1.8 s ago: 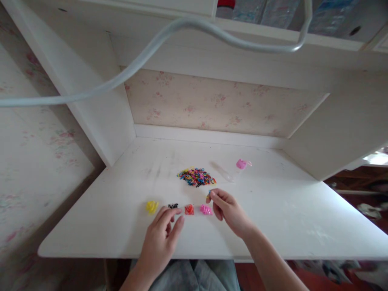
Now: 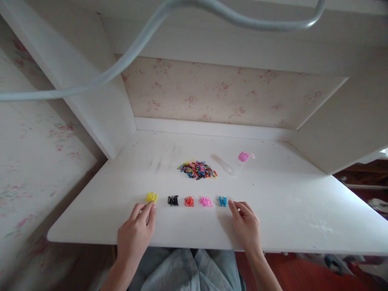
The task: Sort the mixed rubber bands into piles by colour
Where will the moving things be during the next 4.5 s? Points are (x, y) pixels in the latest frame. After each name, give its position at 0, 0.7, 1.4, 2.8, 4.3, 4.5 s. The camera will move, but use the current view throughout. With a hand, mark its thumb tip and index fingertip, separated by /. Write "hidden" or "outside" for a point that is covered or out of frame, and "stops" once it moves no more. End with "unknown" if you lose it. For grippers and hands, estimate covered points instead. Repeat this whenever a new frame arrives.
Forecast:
left hand: (154, 210)/(153, 204) (143, 202)/(141, 198) (150, 207)/(144, 202) (146, 207)/(144, 204) (153, 206)/(154, 204) (195, 195)/(194, 198)
right hand: (231, 202)/(228, 207) (231, 202)/(228, 207) (231, 202)/(228, 207) (202, 179)/(202, 182) (219, 215)/(218, 219) (252, 213)/(252, 223)

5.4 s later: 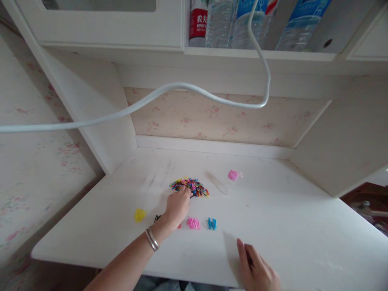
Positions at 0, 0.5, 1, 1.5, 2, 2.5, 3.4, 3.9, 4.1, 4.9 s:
red rubber band: hidden (186, 211) (186, 211) (186, 211) (186, 211) (186, 211) (183, 209) (171, 222) (172, 221) hidden
black rubber band: hidden hidden hidden hidden (172, 197) (158, 217) hidden hidden hidden hidden
left hand: (189, 195)/(189, 195) (186, 189)/(185, 192) (178, 187)/(177, 192) (179, 186)/(175, 194) (169, 195)/(168, 197) (161, 221)/(155, 225) (153, 231)/(154, 235) (155, 231)/(157, 233) (155, 231)/(157, 232) (157, 231)/(157, 236)
right hand: (242, 253)/(237, 249) (239, 249)/(240, 253) (240, 252)/(239, 251) (240, 252)/(239, 251) (238, 253)/(238, 249) (235, 246)/(239, 253) (187, 211)/(189, 216) (173, 225)/(174, 231) (173, 223)/(175, 231) (184, 233)/(183, 240)

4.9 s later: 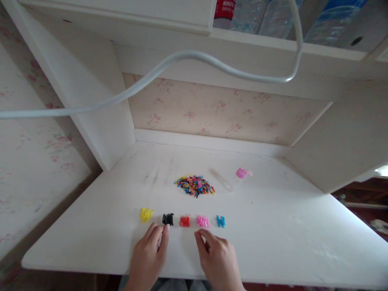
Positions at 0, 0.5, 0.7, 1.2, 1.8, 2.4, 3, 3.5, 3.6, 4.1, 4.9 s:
black rubber band: hidden hidden hidden hidden hidden hidden hidden (191, 183) (189, 189) (159, 214) (162, 220)
left hand: (168, 231)/(168, 236) (192, 212)/(191, 216) (199, 202)/(196, 200) (196, 195)/(195, 198) (181, 187)/(182, 189) (185, 178)/(187, 180) (198, 178)/(197, 185) (195, 185)/(194, 192) (190, 188)/(190, 194) (156, 223)/(154, 225) (155, 227)/(158, 219)
right hand: (198, 232)/(195, 239) (243, 234)/(238, 239) (240, 237)/(234, 245) (238, 240)/(232, 246) (235, 239)/(230, 244) (235, 240)/(230, 242) (210, 193)/(207, 189) (198, 189)/(196, 197) (200, 190)/(197, 196) (183, 225)/(182, 231) (169, 221)/(172, 225)

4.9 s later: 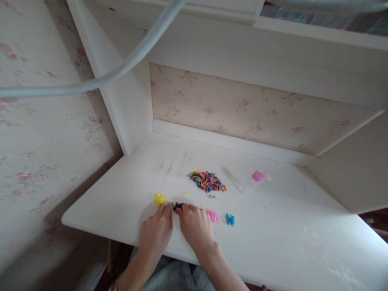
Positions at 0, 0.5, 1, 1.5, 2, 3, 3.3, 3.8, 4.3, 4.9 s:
yellow rubber band: (186, 194) (186, 194) (186, 194) (185, 194) (184, 193) (158, 199) (158, 200) hidden hidden hidden
left hand: (168, 212)/(170, 206) (169, 212)/(173, 204) (175, 203)/(176, 199) (185, 191)/(185, 194) (180, 193)/(179, 194) (158, 201)/(157, 202) (157, 200)/(157, 202) (163, 211)/(162, 211) (170, 213)/(171, 207) (175, 212)/(176, 208)
right hand: (182, 209)/(183, 214) (187, 213)/(190, 218) (224, 233)/(220, 239) (224, 236)/(220, 242) (222, 237)/(219, 241) (220, 238)/(218, 242) (220, 237)/(218, 243) (220, 236)/(219, 244) (221, 233)/(219, 242) (222, 233)/(218, 242)

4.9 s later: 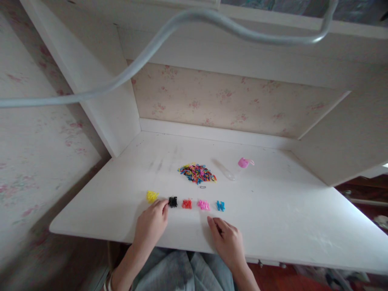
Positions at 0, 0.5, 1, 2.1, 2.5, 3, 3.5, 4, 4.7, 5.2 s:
black rubber band: (202, 187) (202, 187) (201, 187) (173, 205) hidden hidden hidden hidden hidden hidden
left hand: (166, 206)/(168, 202) (164, 210)/(166, 205) (163, 212)/(164, 207) (163, 211)/(165, 204) (163, 211)/(166, 203) (163, 211)/(164, 203) (189, 194)/(188, 195) (197, 181)/(195, 182) stops
right hand: (211, 219)/(209, 227) (214, 199)/(212, 200) (207, 187)/(206, 190) (176, 208)/(178, 207) (174, 212)/(177, 209) (191, 215)/(188, 213) (233, 207)/(229, 210) (233, 210)/(228, 214) stops

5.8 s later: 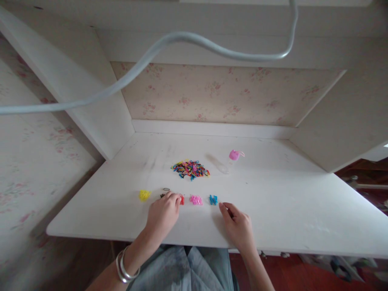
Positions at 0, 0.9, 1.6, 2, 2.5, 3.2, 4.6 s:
black rubber band: (166, 189) (166, 189) (166, 189) (159, 188) (160, 197) hidden hidden
left hand: (179, 199)/(179, 201) (173, 207)/(177, 203) (163, 188)/(164, 189) (155, 190)/(155, 192) (158, 200)/(157, 201) (158, 211)/(161, 207) (153, 209)/(158, 206)
right hand: (222, 205)/(219, 208) (221, 205)/(219, 209) (221, 204)/(219, 208) (221, 204)/(219, 208) (220, 204)/(219, 208) (217, 191)/(218, 195) (209, 176)/(209, 177)

